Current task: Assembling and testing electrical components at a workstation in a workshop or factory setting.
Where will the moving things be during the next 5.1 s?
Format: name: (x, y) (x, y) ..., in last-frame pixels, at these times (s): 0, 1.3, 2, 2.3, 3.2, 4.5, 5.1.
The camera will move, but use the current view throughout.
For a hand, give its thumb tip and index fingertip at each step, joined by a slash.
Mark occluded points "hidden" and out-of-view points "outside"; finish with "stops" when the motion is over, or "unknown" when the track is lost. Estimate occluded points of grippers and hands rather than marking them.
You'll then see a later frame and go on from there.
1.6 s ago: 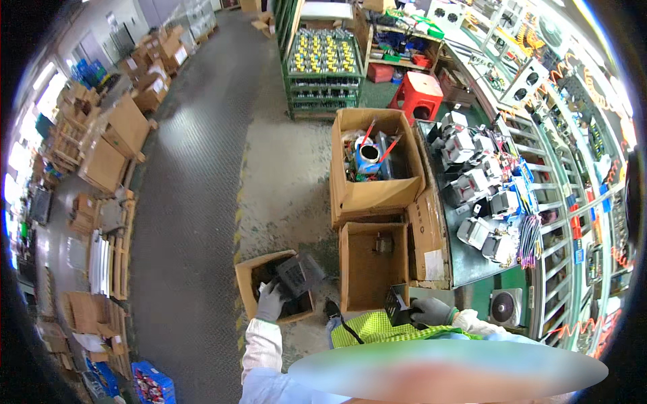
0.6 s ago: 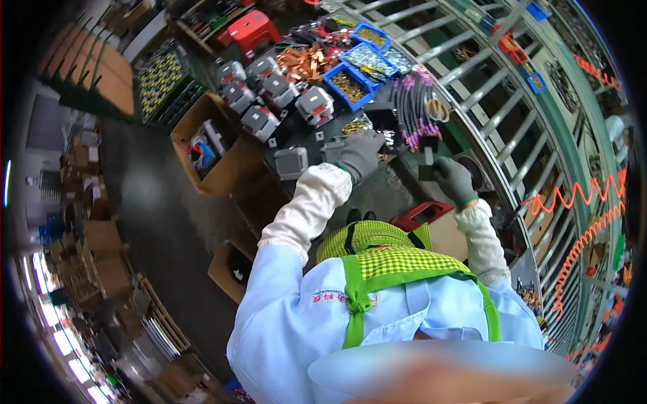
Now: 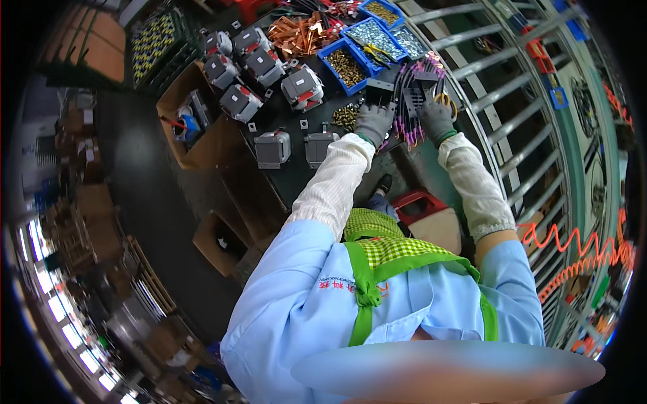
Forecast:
black slotted metal bracket: (379, 94) (375, 104) (375, 104) (375, 104) (375, 104) (378, 116) (267, 164)
black slotted metal bracket: (426, 88) (418, 100) stops
black pneumatic screwdriver with orange hose: hidden hidden (526, 180) (449, 213) (424, 226) (460, 142) (319, 180)
left hand: (385, 117)/(392, 106) (365, 165)/(359, 151) (393, 144)/(394, 143) (322, 113)/(340, 117) (354, 121)/(368, 133) (364, 137)/(360, 135) (254, 165)/(246, 166)
right hand: (426, 117)/(425, 116) (497, 244)/(500, 242) (512, 176)/(518, 165) (416, 219)/(432, 158) (399, 232)/(415, 197) (431, 146)/(450, 103) (306, 187)/(297, 148)

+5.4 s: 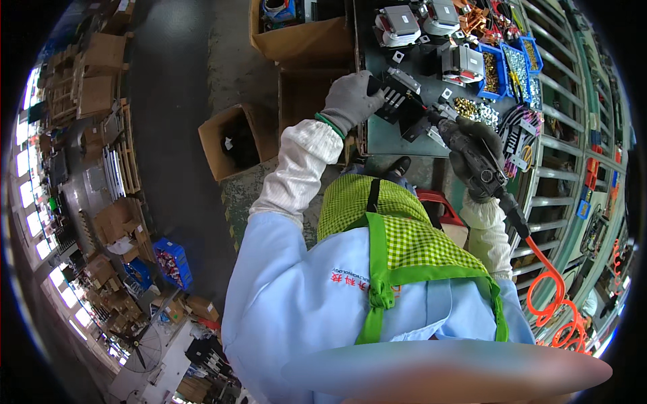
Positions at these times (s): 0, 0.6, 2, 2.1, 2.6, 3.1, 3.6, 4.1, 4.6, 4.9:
black pneumatic screwdriver with orange hose: (479, 167) (482, 149) (458, 131) (453, 129) (459, 109) (526, 177) (544, 206) (542, 229) (541, 224) (544, 222)
left hand: (381, 94)/(368, 86) (390, 91)/(378, 81) (396, 77)/(382, 71) (395, 76)/(381, 72) (384, 76)/(372, 74) (400, 82)/(372, 62) (472, 176)/(473, 159) (453, 148)/(446, 134) (448, 145)/(447, 140) (457, 143)/(454, 139)
right hand: (454, 154)/(475, 125) (454, 135)/(474, 111) (444, 123)/(447, 97) (441, 127)/(444, 97) (440, 110)/(445, 80) (505, 159)/(525, 135) (530, 187)/(552, 176) (530, 212)/(548, 200) stops

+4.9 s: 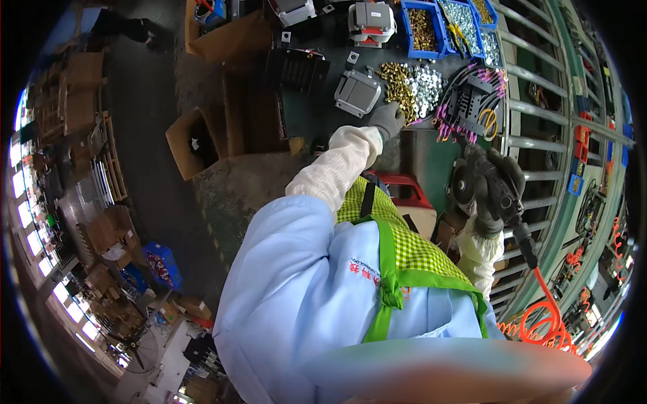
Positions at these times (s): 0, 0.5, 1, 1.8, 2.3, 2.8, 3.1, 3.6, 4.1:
black pneumatic screwdriver with orange hose: (498, 194) (510, 201) (443, 178) (322, 163) (320, 137) (296, 126) (273, 131) (276, 121) (295, 112)
left hand: (398, 115)/(395, 111) (412, 106)/(419, 105) (314, 107)/(322, 106) (274, 98)/(287, 101) (292, 86)/(299, 87) (271, 68)/(276, 76) (276, 66)/(281, 74) (278, 65)/(284, 71) (280, 61)/(287, 69)
right hand: (477, 179)/(507, 160) (490, 184)/(523, 164) (416, 174)/(446, 130) (299, 158)/(312, 118) (301, 133)/(306, 103) (277, 127)/(281, 96) (264, 125)/(256, 97) (258, 117)/(256, 97) (274, 110)/(273, 86)

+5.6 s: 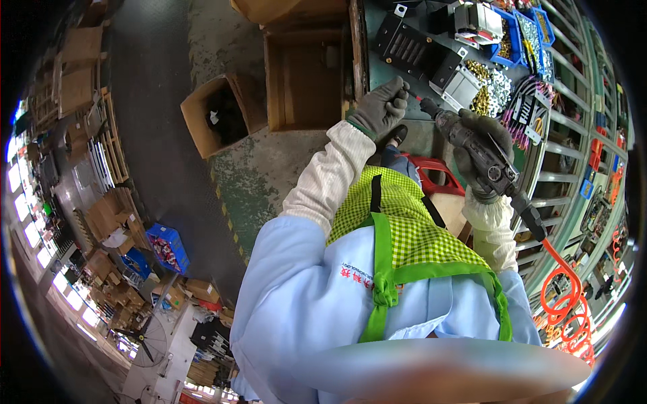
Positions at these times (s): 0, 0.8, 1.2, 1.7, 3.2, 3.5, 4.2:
black slotted metal bracket: (412, 50) (403, 50) (407, 49) (401, 35) stops
black pneumatic screwdriver with orange hose: (485, 162) (450, 142) (449, 132) (466, 127) (524, 132) (521, 110) (485, 65)
left hand: (391, 78)/(402, 86) (394, 65)/(396, 76) (397, 61)/(399, 72) (383, 80)/(387, 77) (402, 42)/(419, 48) (402, 39)/(418, 45) (437, 59)/(433, 44)
right hand: (459, 151)/(481, 119) (431, 124)/(444, 98) (420, 117)/(432, 92) (437, 116)/(449, 85) (498, 115)/(523, 83) (486, 92)/(513, 64) (448, 49)/(460, 20)

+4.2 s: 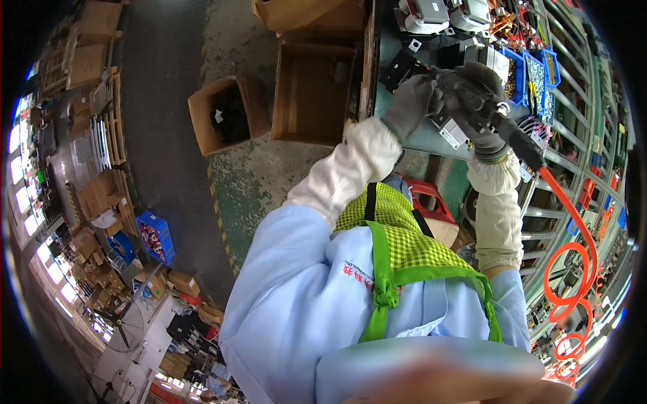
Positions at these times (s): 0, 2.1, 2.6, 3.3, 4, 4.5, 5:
black slotted metal bracket: (406, 70) (425, 94) (415, 85) (387, 121) (404, 98) stops
black pneumatic screwdriver with orange hose: (483, 111) (485, 131) (487, 118) (535, 212) (534, 242) (537, 246) (550, 244)
grey transformer with coil: hidden hidden hidden (398, 89) (428, 80) stops
left hand: (441, 97)/(439, 83) (417, 72)/(433, 48) (414, 66)/(404, 51) (375, 117)/(375, 100) (403, 105)/(389, 71) (455, 142)/(455, 132) (496, 149)/(498, 151)
right hand: (452, 92)/(468, 67) (462, 106)/(471, 87) (457, 103)/(469, 83) (521, 195)/(550, 180) (528, 228)/(552, 219) (530, 232)/(547, 221) (543, 234)/(561, 220)

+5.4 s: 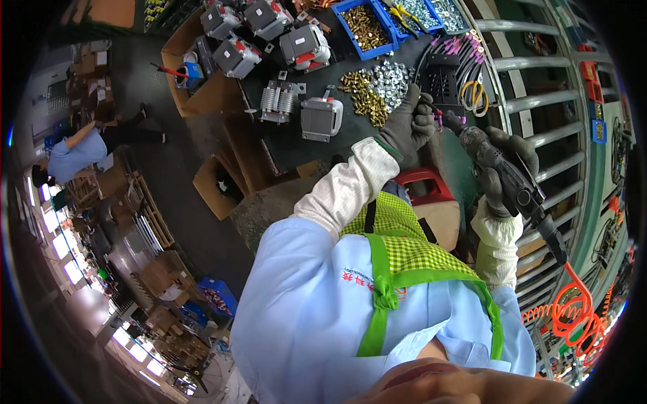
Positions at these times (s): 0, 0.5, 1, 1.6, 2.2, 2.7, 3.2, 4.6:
black slotted metal bracket: (443, 83) (443, 83) (441, 85) (322, 123) (316, 131) (321, 122) (320, 120) (324, 117)
black pneumatic screwdriver with orange hose: (512, 182) (530, 178) (551, 165) (445, 157) (400, 152) (378, 134) (353, 132) (476, 187)
left hand: (407, 86)/(424, 99) (431, 77)/(443, 95) (442, 74)/(434, 60) (303, 118)/(291, 114) (300, 125)/(290, 122) (304, 114)/(294, 111) (304, 110)/(295, 107) (377, 131)/(376, 120)
right hand: (486, 173)/(515, 137) (504, 161)/(530, 133) (535, 144)/(564, 126) (409, 147)/(437, 98) (366, 146)/(384, 105) (348, 126)/(356, 95) (323, 124)/(320, 98) (450, 177)/(470, 146)

